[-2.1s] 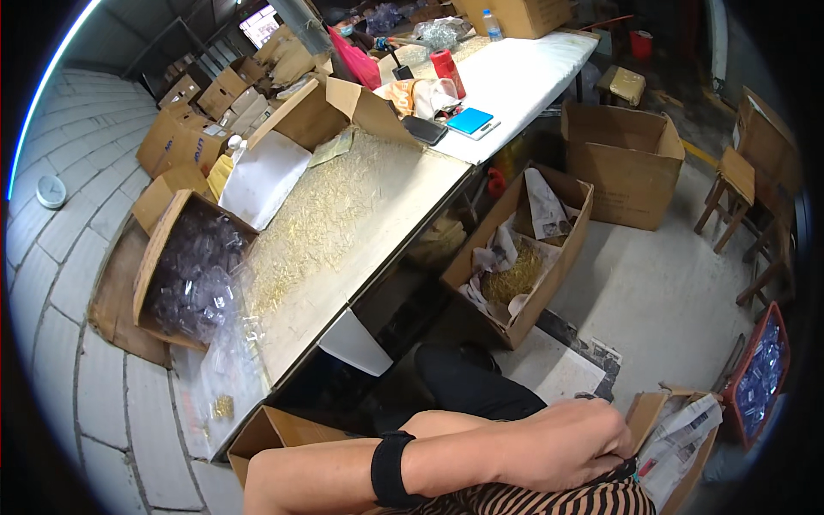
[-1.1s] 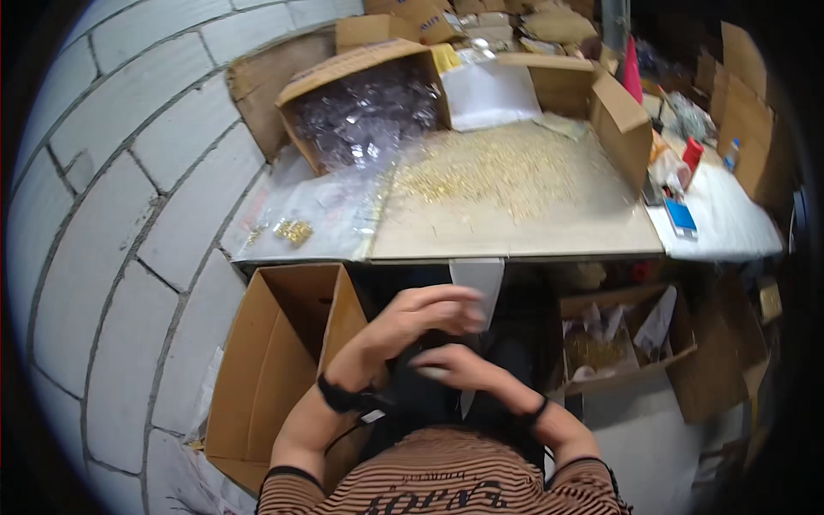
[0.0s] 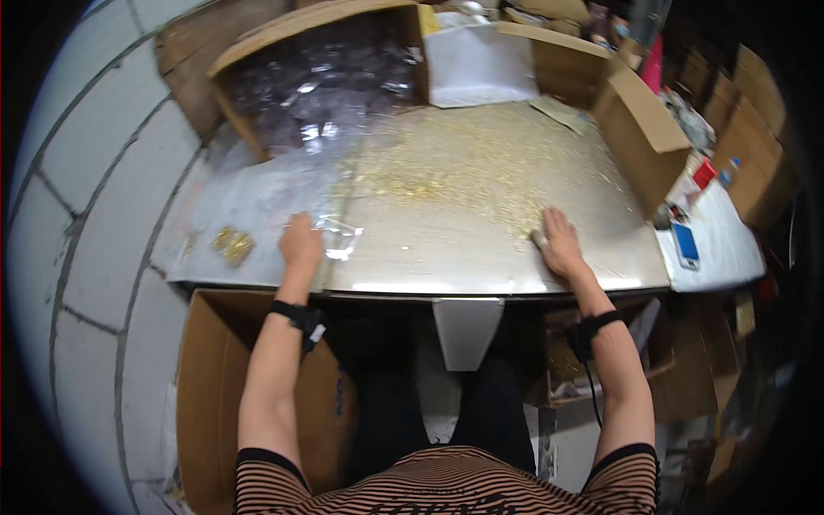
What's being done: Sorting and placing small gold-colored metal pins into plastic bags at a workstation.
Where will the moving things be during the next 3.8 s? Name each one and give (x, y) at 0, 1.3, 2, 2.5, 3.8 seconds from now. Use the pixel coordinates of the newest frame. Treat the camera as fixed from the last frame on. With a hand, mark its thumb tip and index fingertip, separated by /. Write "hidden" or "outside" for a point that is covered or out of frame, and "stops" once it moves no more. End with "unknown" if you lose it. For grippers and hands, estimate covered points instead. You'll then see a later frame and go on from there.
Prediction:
clear plastic box of gold pins: (237, 246) (237, 246) (237, 246) (234, 248) (325, 365)
clear plastic clamshell box: (337, 239) (343, 253) (340, 245) (395, 212) (445, 278)
left hand: (316, 233)/(305, 226) (319, 249)/(318, 251) (335, 251)/(331, 252) (252, 252)/(254, 263) (322, 374)/(325, 376)
right hand: (532, 233)/(545, 209) (461, 255)/(451, 252) (361, 244)/(360, 242) (416, 208)/(417, 203) (487, 261)/(489, 260)

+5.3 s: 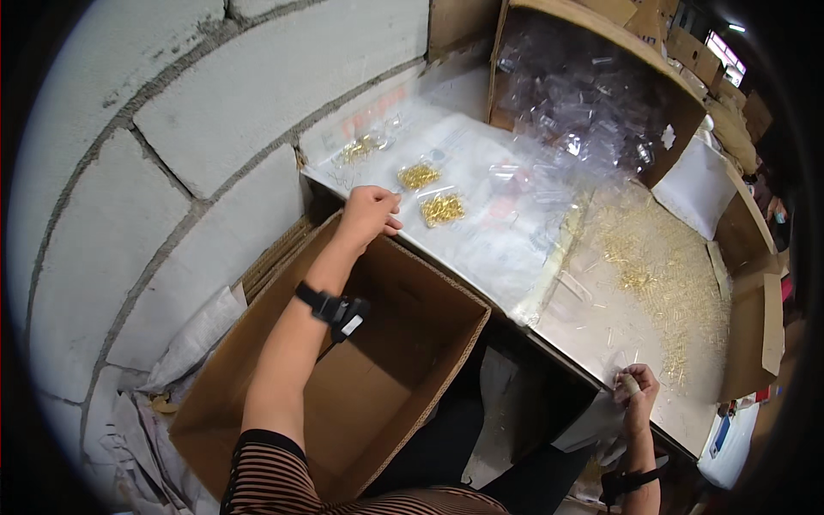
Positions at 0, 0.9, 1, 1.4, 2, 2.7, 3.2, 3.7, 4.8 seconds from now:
clear plastic box of gold pins: (418, 176) (418, 176) (422, 172) (436, 207) (509, 330) (494, 332) (444, 314) (420, 311) hidden
clear plastic box of gold pins: (442, 209) (442, 209) (438, 206) (453, 248) (506, 396) (489, 396) (450, 373) (428, 369) hidden
clear plastic clamshell box: (623, 375) (614, 378) (613, 378) (627, 340) stops
left hand: (399, 197)/(398, 207) (411, 188)/(406, 194) (412, 190)/(406, 196) (415, 219)/(411, 227) (476, 345)/(468, 352) (463, 349)/(455, 356) (420, 335)/(415, 342) (401, 338)/(398, 343) (376, 352)/(374, 349)
right hand: (626, 375)/(627, 373) (621, 377)/(622, 376) (622, 373)/(622, 372) (649, 339)/(656, 333) (522, 343)/(527, 310) (524, 338)/(514, 327) (488, 354)/(484, 337) (451, 348)/(441, 343) (599, 363)/(597, 362)

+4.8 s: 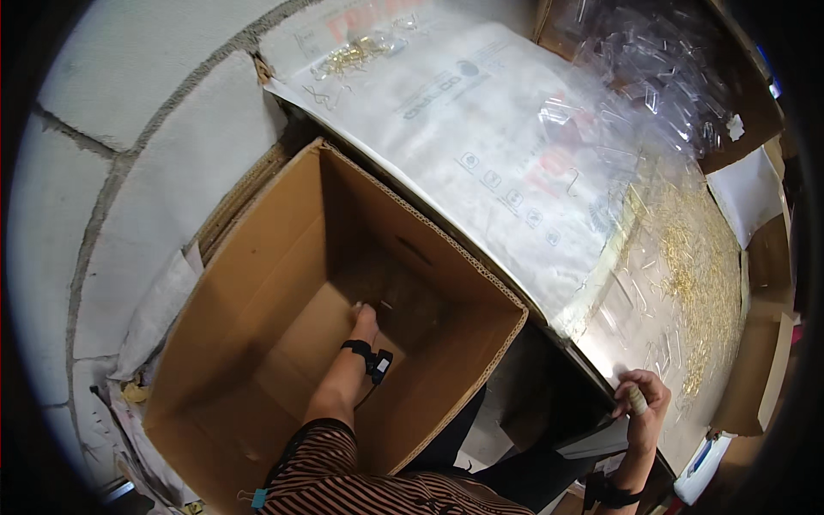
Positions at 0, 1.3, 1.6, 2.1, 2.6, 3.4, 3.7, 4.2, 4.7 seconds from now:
clear plastic clamshell box: (661, 353) (650, 333) (625, 420) (498, 429) (526, 445) (517, 438) (506, 457) (518, 456) (529, 456)
left hand: (358, 299)/(357, 295) (609, 457)/(604, 446) (583, 428)/(587, 417) (504, 412)/(506, 412) (536, 417)/(542, 422) (524, 416)/(529, 424) (519, 437)/(520, 445) (525, 420)/(531, 430) (531, 433)/(536, 425)
right hand: (627, 380)/(622, 372) (636, 345)/(639, 339) (592, 448)/(602, 441) (685, 380)/(696, 372) (649, 362)/(666, 341) (591, 480)/(598, 469) (548, 471)/(558, 451) (531, 470)/(540, 460) (534, 485)/(554, 473)

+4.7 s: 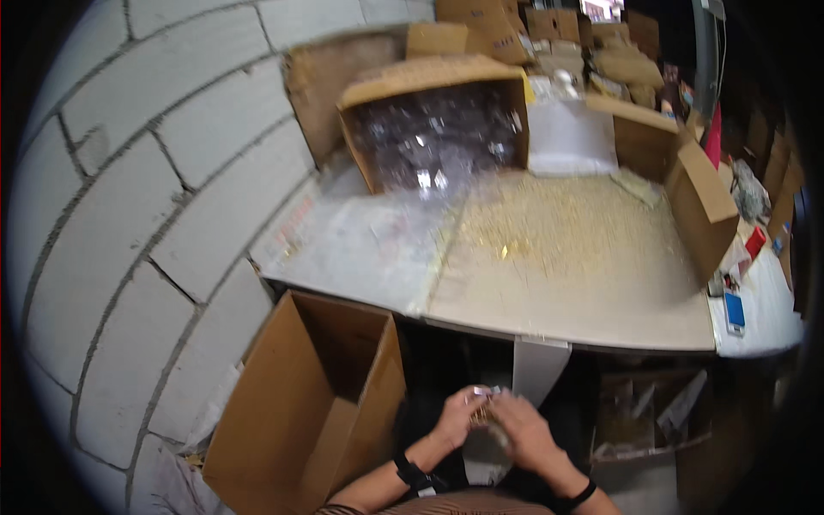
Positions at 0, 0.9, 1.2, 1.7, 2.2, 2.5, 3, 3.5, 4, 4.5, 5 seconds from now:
clear plastic clamshell box: (482, 408) (496, 424) (509, 423) (506, 424) (513, 419) (502, 432) (509, 435) (513, 435) (513, 431) (520, 435) (515, 430)
left hand: (481, 397)/(486, 391) (486, 404)/(499, 410) (500, 402)/(512, 408) (499, 403)/(511, 409) (501, 396)/(516, 403) (494, 408)/(510, 418) (505, 405)/(518, 419) (500, 398)/(520, 416) (500, 399)/(520, 416) (514, 407)/(526, 417) (510, 404)/(525, 412)
right hand: (503, 430)/(497, 405) (513, 292)/(520, 271) (530, 296)/(538, 272) (559, 289)/(558, 273) (538, 376)/(532, 352) (567, 426)/(563, 410) (524, 421)/(525, 403) (531, 434)/(531, 413) (526, 417)/(523, 409) (529, 419)/(527, 408) (529, 423)/(526, 414)

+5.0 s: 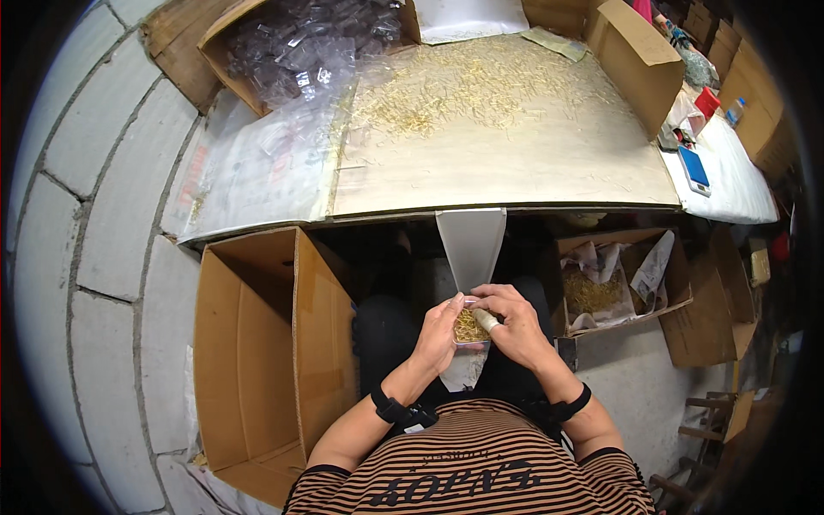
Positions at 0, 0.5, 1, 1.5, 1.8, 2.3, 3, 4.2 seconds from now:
clear plastic clamshell box: (471, 324) (470, 312) (467, 304) (471, 309) (474, 308) (460, 298) (253, 270) hidden
left hand: (457, 296)/(479, 301) (453, 293)/(470, 294) (467, 303)/(464, 288) (477, 308)/(473, 292) (471, 308)/(471, 291) (442, 273)/(459, 269) (230, 271)/(247, 263) (292, 320)/(301, 316)
right hand: (485, 314)/(478, 303) (507, 314)/(513, 273) (488, 317)/(488, 295) (487, 307)/(491, 307) (472, 316)/(487, 292) (470, 329)/(467, 283) (540, 201)/(543, 174) (521, 201)/(522, 180)

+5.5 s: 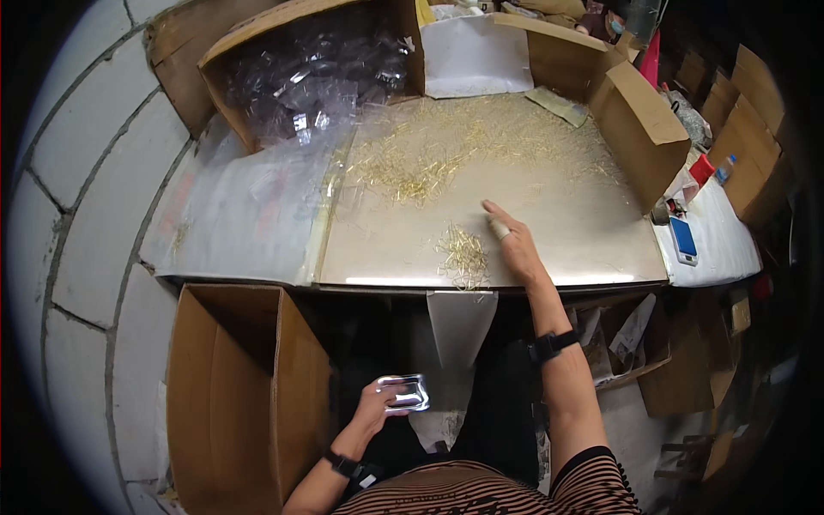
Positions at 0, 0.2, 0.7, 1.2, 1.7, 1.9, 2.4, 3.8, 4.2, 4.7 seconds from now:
clear plastic clamshell box: (403, 394) (451, 386) (451, 378) (442, 384) (442, 385) (446, 385) (455, 377) (454, 400) (456, 401) (462, 404)
left hand: (399, 388)/(402, 378) (435, 364)/(449, 364) (435, 359)/(455, 363) (438, 370)/(446, 370) (442, 373)/(447, 372) (440, 368)/(449, 370) (439, 353)/(459, 361) (445, 380)/(453, 376) (444, 380)/(455, 375) (449, 381)/(463, 379)
right hand: (481, 223)/(474, 205) (439, 268)/(442, 247) (525, 353)/(511, 335) (464, 174)/(467, 151) (485, 242)/(487, 216) (464, 258)/(468, 229) (492, 361)/(476, 338) (480, 380)/(477, 366) (482, 379)/(478, 368) (486, 375)/(482, 371)

